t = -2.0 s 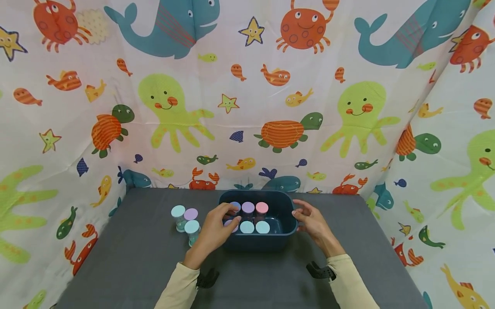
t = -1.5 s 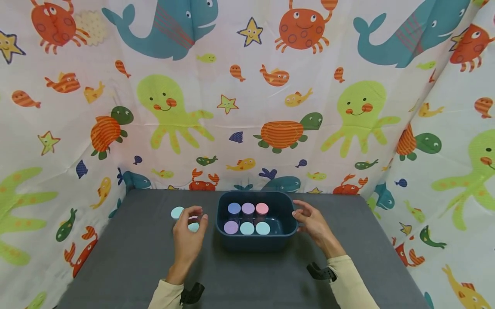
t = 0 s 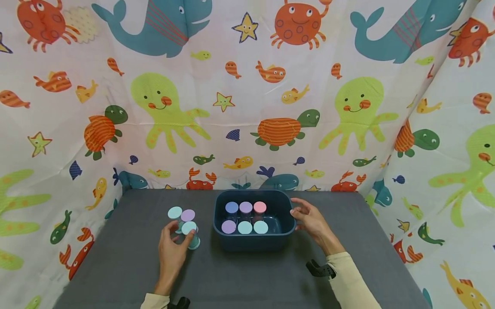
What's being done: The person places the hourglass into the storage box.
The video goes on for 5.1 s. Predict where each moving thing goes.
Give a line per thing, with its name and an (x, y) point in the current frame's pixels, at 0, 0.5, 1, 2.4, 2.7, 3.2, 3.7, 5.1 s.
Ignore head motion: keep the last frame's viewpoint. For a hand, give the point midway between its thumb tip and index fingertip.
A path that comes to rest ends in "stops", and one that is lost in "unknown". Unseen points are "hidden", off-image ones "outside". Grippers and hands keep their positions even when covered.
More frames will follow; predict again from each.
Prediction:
light blue hourglass: (192, 235) (192, 235) (189, 239) (193, 224) (205, 214) (222, 204) (239, 201) (274, 210)
left hand: (189, 225) (194, 226) (192, 231) (196, 215) (207, 205) (225, 194) (243, 191) (280, 202)

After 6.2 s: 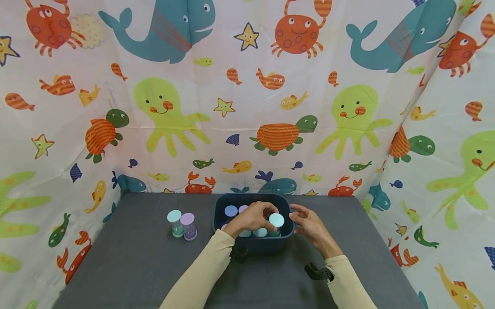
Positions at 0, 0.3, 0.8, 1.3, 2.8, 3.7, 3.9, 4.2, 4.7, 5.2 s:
left hand: (279, 221) (278, 224) (276, 228) (276, 229) (264, 208) (217, 196) (208, 195) (192, 199) (178, 204) (176, 210)

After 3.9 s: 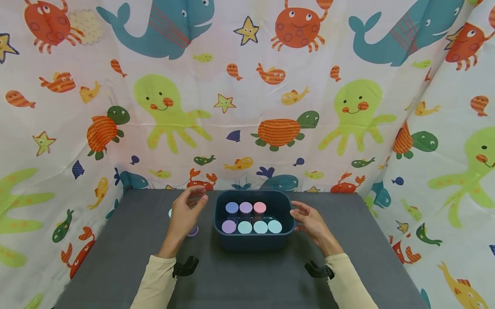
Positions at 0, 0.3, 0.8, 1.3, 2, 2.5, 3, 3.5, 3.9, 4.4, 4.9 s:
mint green hourglass: (172, 216) (172, 216) (172, 216) (172, 216) (179, 220) (173, 219) (169, 213) (172, 204) (186, 196) (216, 191) (244, 192)
left hand: (209, 192) (193, 196) (179, 201) (178, 207) (180, 211) (174, 210) (169, 204) (172, 194) (186, 186) (219, 180) (249, 182)

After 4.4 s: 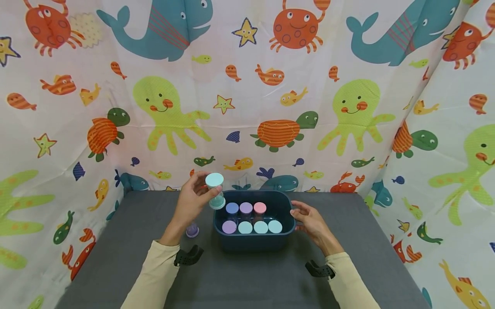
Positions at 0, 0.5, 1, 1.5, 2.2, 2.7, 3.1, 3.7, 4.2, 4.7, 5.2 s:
mint green hourglass: (216, 191) (243, 191) (262, 194) (273, 198) (276, 204) (275, 208) (275, 209) stops
left hand: (219, 181) (248, 182) (266, 184) (277, 190) (280, 197) (280, 202) (279, 203) (277, 205) (277, 207) (275, 205) (268, 196)

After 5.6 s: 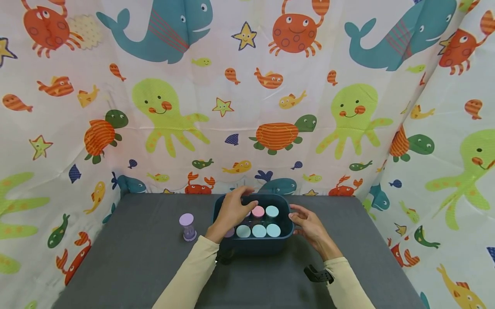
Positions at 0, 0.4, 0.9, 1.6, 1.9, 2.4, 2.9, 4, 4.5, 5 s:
purple hourglass: (188, 227) (188, 227) (188, 227) (188, 227) (188, 227) (188, 226) (189, 227) (190, 212) (202, 203) (221, 200)
left hand: (258, 195) (240, 196) (204, 199) (189, 212) (192, 216) (191, 218) (193, 219) (193, 201) (204, 193) (226, 190)

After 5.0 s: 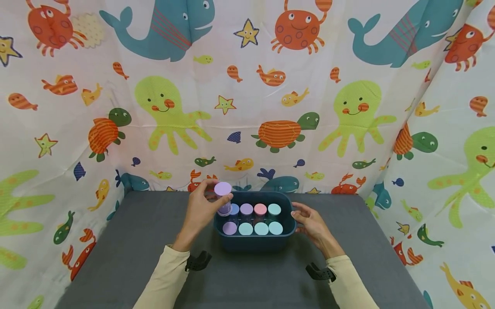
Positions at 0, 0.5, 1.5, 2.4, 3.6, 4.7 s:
purple hourglass: (224, 198) (243, 203) (253, 208) (254, 206) (254, 216) (253, 219)
left hand: (228, 188) (248, 193) (259, 198) (260, 196) (259, 213) (257, 218)

